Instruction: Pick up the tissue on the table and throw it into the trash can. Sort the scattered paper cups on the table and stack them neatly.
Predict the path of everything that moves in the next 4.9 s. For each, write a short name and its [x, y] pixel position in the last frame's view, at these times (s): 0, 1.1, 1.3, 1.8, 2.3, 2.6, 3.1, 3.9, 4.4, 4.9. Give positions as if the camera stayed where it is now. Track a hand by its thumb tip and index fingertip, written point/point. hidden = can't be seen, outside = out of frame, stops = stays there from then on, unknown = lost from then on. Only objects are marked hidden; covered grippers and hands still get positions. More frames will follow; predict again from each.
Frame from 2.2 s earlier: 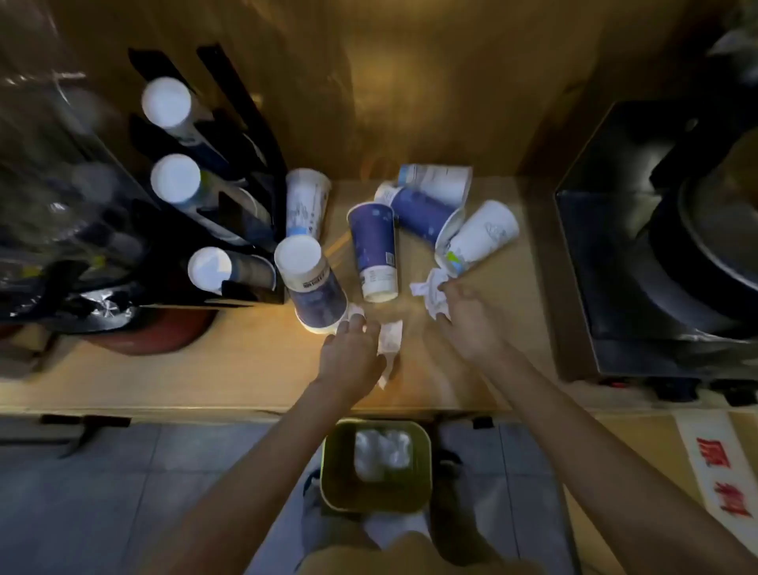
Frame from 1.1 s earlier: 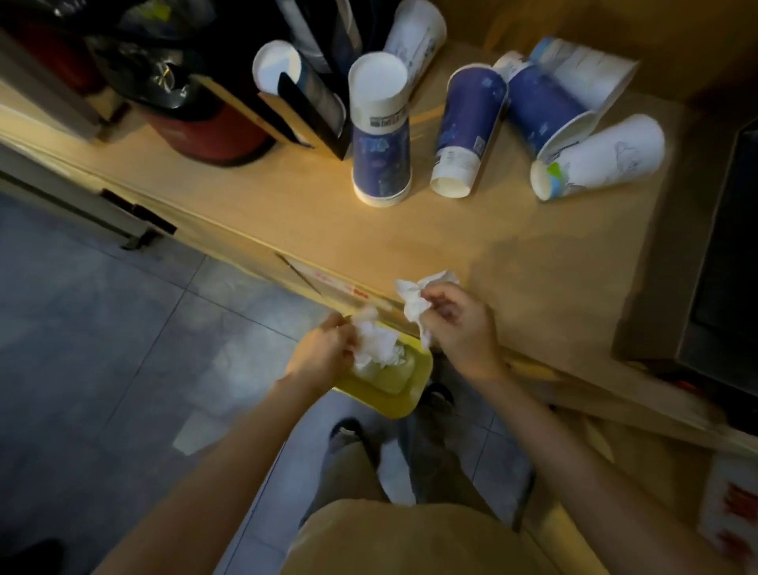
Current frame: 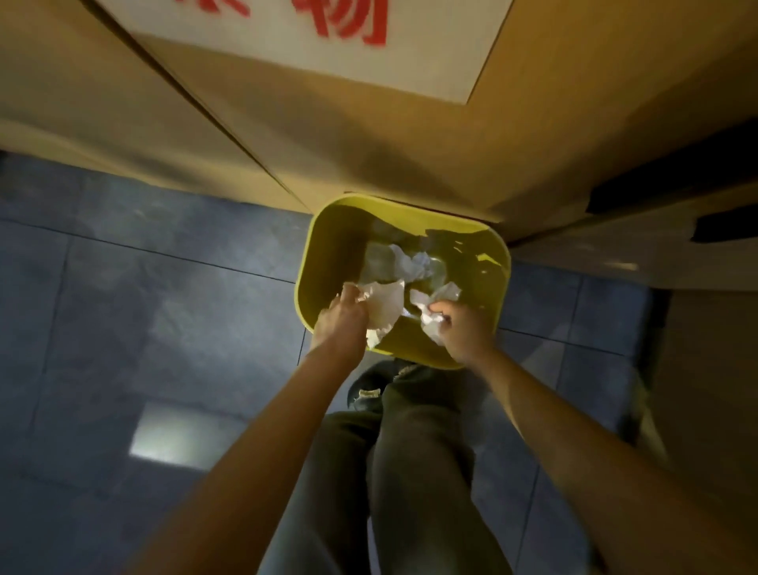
crumpled white tissue: [383, 308] [380, 268] [380, 268] [380, 268] hidden hidden hidden hidden hidden hidden
crumpled white tissue: [436, 309] [436, 293] stops

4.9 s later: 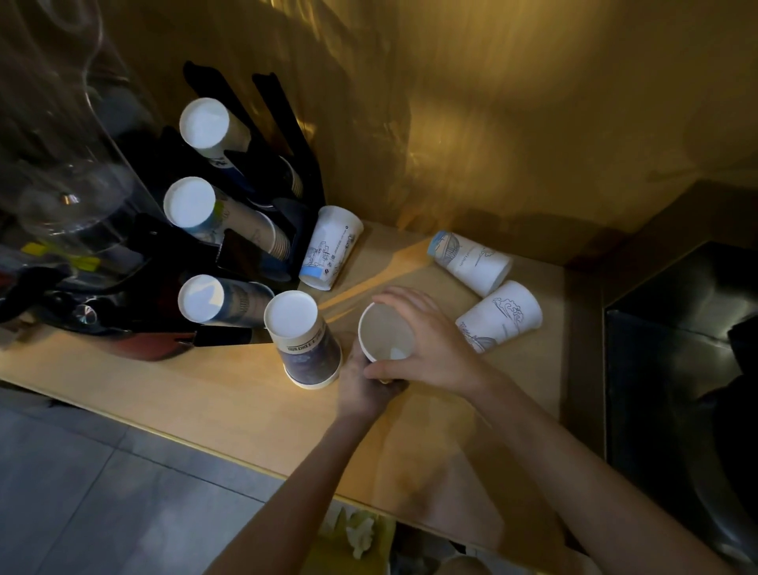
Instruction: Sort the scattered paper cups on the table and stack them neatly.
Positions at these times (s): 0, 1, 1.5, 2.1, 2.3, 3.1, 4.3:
white printed paper cup: [471, 262] [480, 271] [463, 274] [465, 276] [477, 279] [467, 298] [407, 276]
white printed paper cup: [497, 318] [501, 332] [497, 329] [552, 269] [586, 222] [484, 275] [409, 253]
left hand: [410, 385]/[374, 333] [485, 276]/[489, 242] [464, 290]/[487, 248] [470, 295]/[478, 240] [476, 297]/[482, 241] [463, 307]/[470, 254] [346, 256]/[320, 235]
right hand: [362, 370]/[368, 294] [503, 314]/[513, 345] [494, 305]/[493, 327] [530, 268]/[567, 257] [556, 235]/[610, 209] [466, 302]/[518, 256] [394, 281]/[429, 234]

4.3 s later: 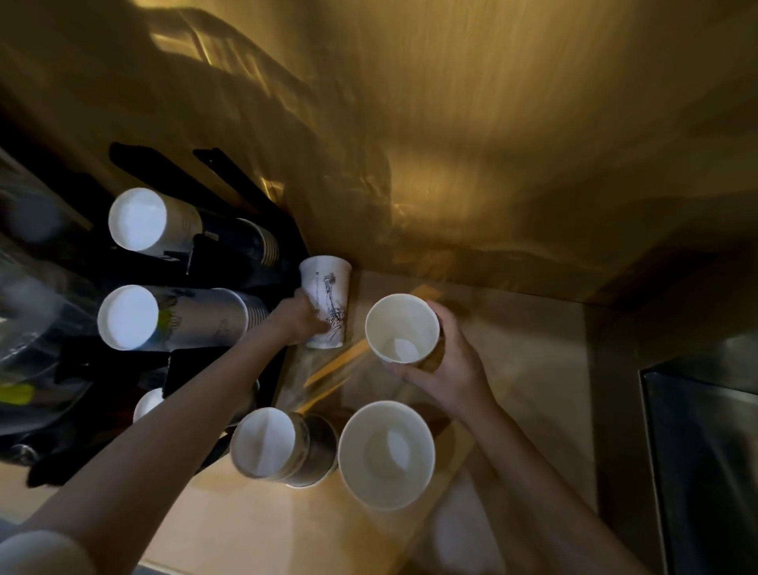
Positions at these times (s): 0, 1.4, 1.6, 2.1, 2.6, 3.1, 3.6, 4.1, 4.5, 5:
white printed paper cup: [404, 345] [397, 331] hidden hidden hidden hidden hidden hidden hidden hidden
white printed paper cup: [403, 328] [397, 302] [396, 326] [412, 338] [512, 399] [490, 463] [492, 470] stops
white printed paper cup: [324, 301] [392, 358] [390, 357] [403, 373] [494, 435] [475, 501] stops
nested pair of blue paper cups: [282, 447] [282, 447] [282, 447] [282, 447] [282, 447] [282, 447] [282, 447] [282, 447] [259, 469] [300, 431]
left hand: [333, 323]/[302, 297] [388, 359]/[375, 299] [382, 360]/[365, 293] [392, 351]/[385, 312] [451, 472]/[422, 372] [422, 501]/[417, 397] [360, 529]/[342, 446] [253, 507]/[236, 478] [251, 480]/[271, 483] [204, 495]/[240, 456]
right hand: [388, 366]/[423, 301] [379, 354]/[416, 265] [377, 372]/[405, 298] [398, 386]/[424, 314] [495, 450]/[542, 377] [471, 521]/[525, 436] [396, 547]/[455, 383] [226, 511]/[233, 386] [246, 459]/[263, 376] [372, 344]/[374, 339]

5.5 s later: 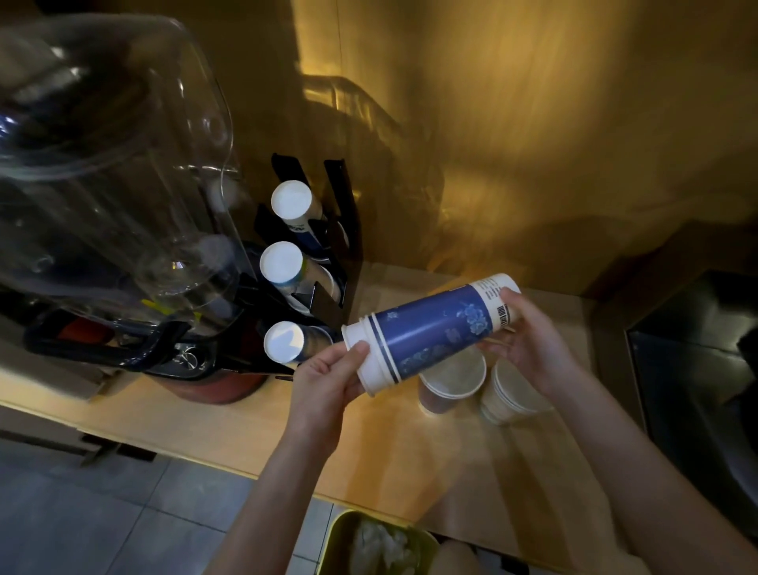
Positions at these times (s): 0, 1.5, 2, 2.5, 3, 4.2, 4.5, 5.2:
nested pair of blue paper cups: [438, 328] [505, 315] [570, 297] [674, 273] [691, 314] [583, 323] [506, 298] [457, 345]
nested pair of white paper cups: [360, 357] [407, 343] [416, 312] [524, 310] [557, 333] hidden hidden [538, 363]
left hand: [365, 347]/[376, 348] [377, 337]/[394, 338] [374, 340]/[390, 334] [477, 293]/[492, 299] [556, 376]/[558, 381] [649, 381]/[558, 285] [559, 316]/[477, 213] [479, 389]/[443, 307]
right hand: [495, 293]/[485, 296] [568, 288]/[546, 286] [633, 322]/[586, 318] [715, 346]/[653, 306] [698, 395]/[633, 345] [574, 417]/[577, 355] [495, 388]/[510, 324] [443, 395]/[482, 321]

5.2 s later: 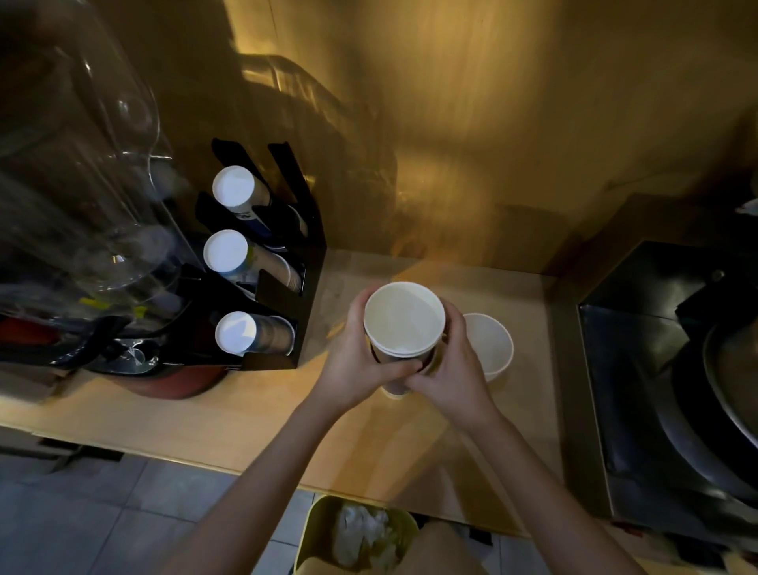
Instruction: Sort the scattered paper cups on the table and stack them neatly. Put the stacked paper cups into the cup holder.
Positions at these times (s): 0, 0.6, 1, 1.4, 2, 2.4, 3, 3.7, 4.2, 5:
blue paper cup: [397, 375] [399, 379] [402, 383] [395, 362] [338, 238] [287, 109] [224, 125] [247, 186] [248, 188] [250, 199]
blue paper cup: hidden hidden hidden [389, 336] [306, 218] [179, 112] hidden hidden hidden hidden
nested pair of blue paper cups: [404, 325] [402, 347] [404, 353] [383, 309] [281, 210] [178, 124] hidden hidden hidden hidden
left hand: [423, 366]/[387, 288] [419, 381]/[378, 309] [422, 395]/[377, 313] [407, 348]/[356, 272] [315, 245]/[230, 172] [208, 159]/[171, 107] [221, 185]/[220, 162] [235, 193]/[227, 160] [240, 211]/[229, 165] [410, 288]/[413, 293]
right hand: [391, 375]/[428, 300] [399, 392]/[434, 335] [403, 395]/[431, 328] [395, 350]/[407, 291] [365, 221]/[311, 265] [296, 116]/[326, 102] [193, 133]/[221, 61] [232, 206]/[247, 158] [239, 211]/[255, 168] [409, 344]/[394, 345]

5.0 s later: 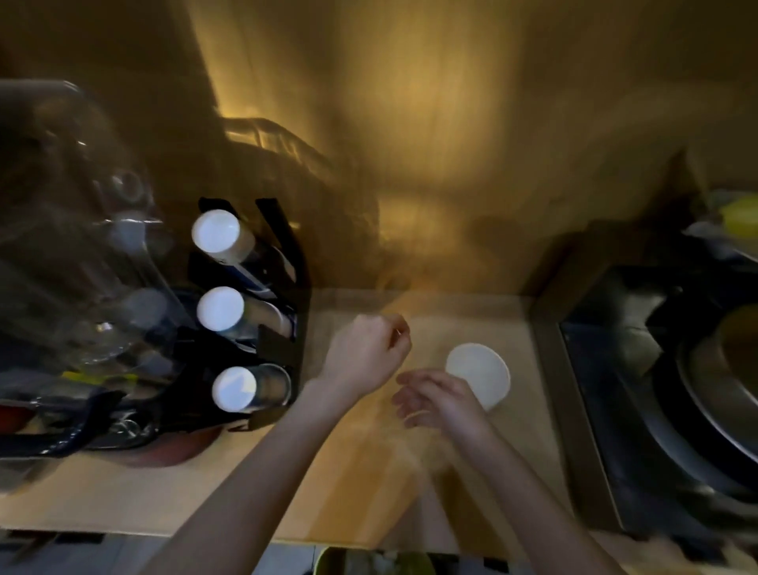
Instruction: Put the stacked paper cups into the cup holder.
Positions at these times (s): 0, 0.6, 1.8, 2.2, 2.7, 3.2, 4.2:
white printed paper cup: [471, 389] [481, 398] [266, 329] [203, 374] [195, 391] [204, 393] [234, 385]
nested pair of white paper cups: [477, 375] [478, 370] [209, 388] [152, 398] hidden hidden hidden
left hand: [407, 327]/[409, 331] [495, 405]/[465, 329] [271, 408]/[212, 340] [151, 370]/[196, 350] [199, 334]/[220, 357] [208, 373]/[213, 358] [250, 365]/[239, 345]
right hand: [410, 382]/[396, 384] [491, 402]/[464, 401] [266, 370]/[280, 305] [196, 431]/[237, 348] [206, 432]/[222, 363] [192, 435]/[220, 371] [266, 363]/[262, 356]

